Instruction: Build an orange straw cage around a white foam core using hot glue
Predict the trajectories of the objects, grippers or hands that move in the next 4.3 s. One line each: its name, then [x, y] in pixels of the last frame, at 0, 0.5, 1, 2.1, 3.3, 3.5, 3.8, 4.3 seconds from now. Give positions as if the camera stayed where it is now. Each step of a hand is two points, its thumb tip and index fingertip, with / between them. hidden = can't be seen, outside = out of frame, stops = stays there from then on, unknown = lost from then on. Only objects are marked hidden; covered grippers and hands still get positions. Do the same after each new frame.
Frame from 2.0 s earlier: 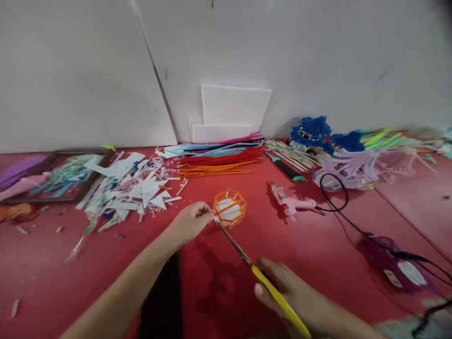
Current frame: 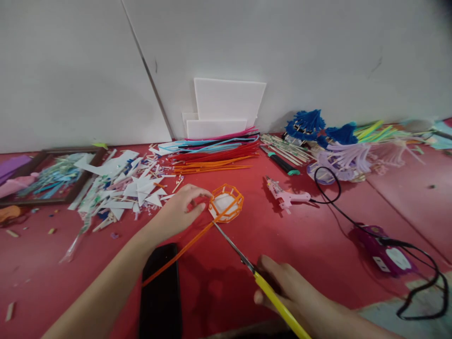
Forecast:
yellow and red handled scissors: [259, 279] [276, 285] [272, 270] [257, 270] [283, 269] stops
orange cage with white foam base: [226, 204] [233, 188] [228, 172] stops
orange pipe cleaner lengths: [191, 243] [191, 243] [191, 243] [218, 223] [226, 227] [224, 226] [223, 223] [220, 227]
left hand: [207, 205]/[212, 200] [226, 191]/[227, 193] [221, 199]/[216, 200] [208, 232]/[211, 235] [205, 217]/[204, 210] [209, 219]/[206, 211] [218, 217]/[212, 211] [214, 217]/[208, 215]
right hand: [249, 297]/[264, 289] [266, 295]/[280, 294] [254, 272]/[275, 280] [240, 270]/[265, 284] [251, 211]/[248, 213] [239, 207]/[234, 209] [227, 216]/[228, 220] [224, 226]/[221, 228]

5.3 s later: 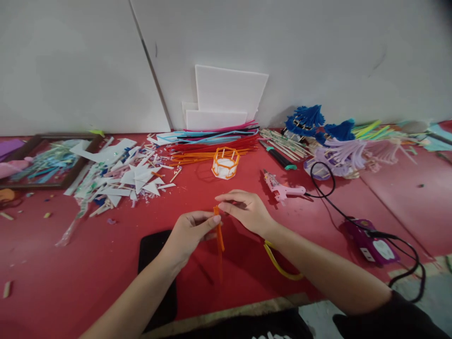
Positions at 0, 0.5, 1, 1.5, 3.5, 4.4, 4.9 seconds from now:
yellow and red handled scissors: [273, 250] [273, 250] [273, 250] [273, 250] [273, 250] [268, 241] [282, 241]
orange pipe cleaner lengths: [220, 234] [220, 237] [211, 256] [220, 240] [219, 212] [213, 226] [218, 235]
left hand: [222, 217]/[218, 218] [222, 220]/[223, 223] [228, 221]/[223, 232] [227, 237]/[220, 246] [221, 209]/[219, 206] [218, 221]/[203, 213] [223, 234]/[224, 212]
right hand: [219, 205]/[214, 201] [217, 213]/[214, 213] [218, 218]/[222, 224] [226, 233]/[224, 238] [239, 229]/[235, 237] [270, 245]/[266, 242] [283, 247]/[286, 244]

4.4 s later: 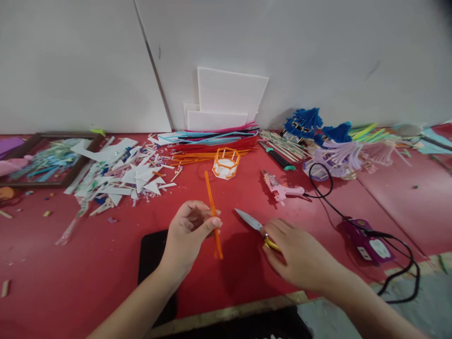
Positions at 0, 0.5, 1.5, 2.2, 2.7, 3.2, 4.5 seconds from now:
yellow and red handled scissors: [268, 239] [282, 240] [287, 259] [285, 261] [280, 260] [269, 235] [271, 230]
orange pipe cleaner lengths: [215, 224] [220, 234] [217, 245] [218, 254] [216, 254] [213, 261] [213, 236]
left hand: [220, 219]/[205, 212] [225, 232]/[225, 211] [227, 243]/[227, 221] [229, 249]/[231, 227] [227, 247]/[228, 223] [227, 243]/[225, 218] [221, 222]/[216, 215]
right hand: [270, 244]/[266, 241] [282, 246]/[286, 244] [278, 275]/[296, 265] [272, 278]/[294, 272] [267, 280]/[293, 271] [271, 239]/[272, 238] [241, 184]/[240, 185]

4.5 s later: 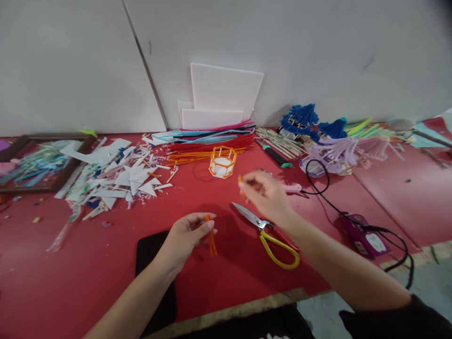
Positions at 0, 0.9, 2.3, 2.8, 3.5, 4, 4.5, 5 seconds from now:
orange pipe cleaner lengths: [211, 237] [209, 229] [215, 215] [208, 210] [205, 208] [205, 211] [207, 217] [221, 243]
long orange pipe cleaner: hidden hidden [238, 254] [257, 249] [251, 253] [256, 262] [220, 210] [204, 158]
left hand: [218, 222]/[213, 216] [217, 217]/[212, 212] [213, 202]/[213, 202] [205, 201]/[201, 197] [206, 202]/[201, 201] [201, 200]/[199, 199] [195, 230]/[211, 200] [230, 229]/[224, 217]
right hand: [238, 183]/[237, 184] [223, 145]/[223, 142] [247, 230]/[245, 234] [219, 208]/[218, 212] [212, 213]/[210, 215] [213, 217]/[211, 213] [237, 206]/[226, 217] [220, 216]/[220, 222]

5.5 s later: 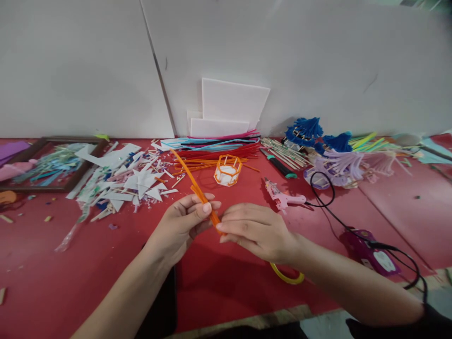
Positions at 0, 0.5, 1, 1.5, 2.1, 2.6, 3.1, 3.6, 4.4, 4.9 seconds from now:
yellow and red handled scissors: [280, 267] [280, 267] [280, 267] [280, 267] [280, 267] [280, 267] [270, 243] [285, 261] [279, 270] [278, 273]
orange pipe cleaner lengths: [208, 209] [210, 212] [209, 210] [211, 211] [216, 216] [220, 221] [212, 238] [214, 255] [214, 274] [213, 282]
long orange pipe cleaner: [194, 182] [190, 175] [187, 177] [175, 177] [205, 164] [202, 160] [211, 170] [219, 197] [230, 215] [234, 233]
left hand: [214, 205]/[211, 197] [217, 208]/[207, 202] [217, 208]/[205, 203] [220, 207]/[206, 207] [219, 208]/[219, 209] [224, 212]/[215, 197] [217, 223]/[211, 208] [225, 242]/[219, 224] [229, 258]/[224, 237] [230, 267]/[227, 248]
right hand: [224, 240]/[216, 232] [223, 241]/[217, 231] [223, 237]/[214, 230] [223, 233]/[226, 229] [216, 234]/[217, 237] [222, 243]/[224, 246] [282, 251]/[270, 242] [277, 263]/[287, 260] [272, 284]/[290, 270] [274, 291]/[291, 283]

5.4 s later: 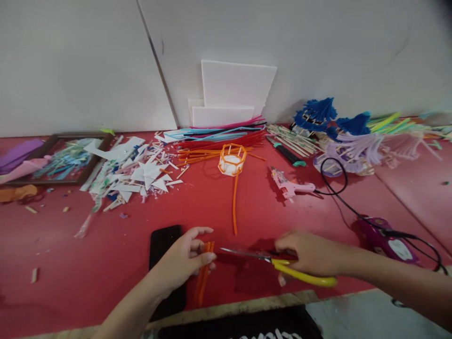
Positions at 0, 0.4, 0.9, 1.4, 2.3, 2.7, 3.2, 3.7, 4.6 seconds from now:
yellow and red handled scissors: [278, 263] [283, 245] [276, 242] stops
orange pipe cleaner lengths: [205, 271] [203, 236] [219, 210] [218, 217] [222, 223] [221, 217] [223, 216] [224, 218] [220, 211]
long orange pipe cleaner: [235, 196] [235, 196] [233, 186] [231, 194] [224, 199] [216, 193] [217, 192] [219, 194] [212, 190]
left hand: [219, 254]/[213, 234] [209, 223]/[205, 209] [222, 197]/[220, 191] [222, 202]/[221, 199] [230, 214]/[227, 206] [226, 208]/[219, 202] [227, 207]/[221, 204] [227, 209]/[220, 199] [223, 203]/[216, 195]
right hand: [275, 268]/[288, 268] [294, 234]/[280, 227] [230, 221]/[230, 220] [235, 219]/[229, 223] [233, 235]/[226, 238] [228, 232]/[232, 234] [233, 225]/[236, 229] [232, 228]/[235, 232] [227, 223]/[233, 231]

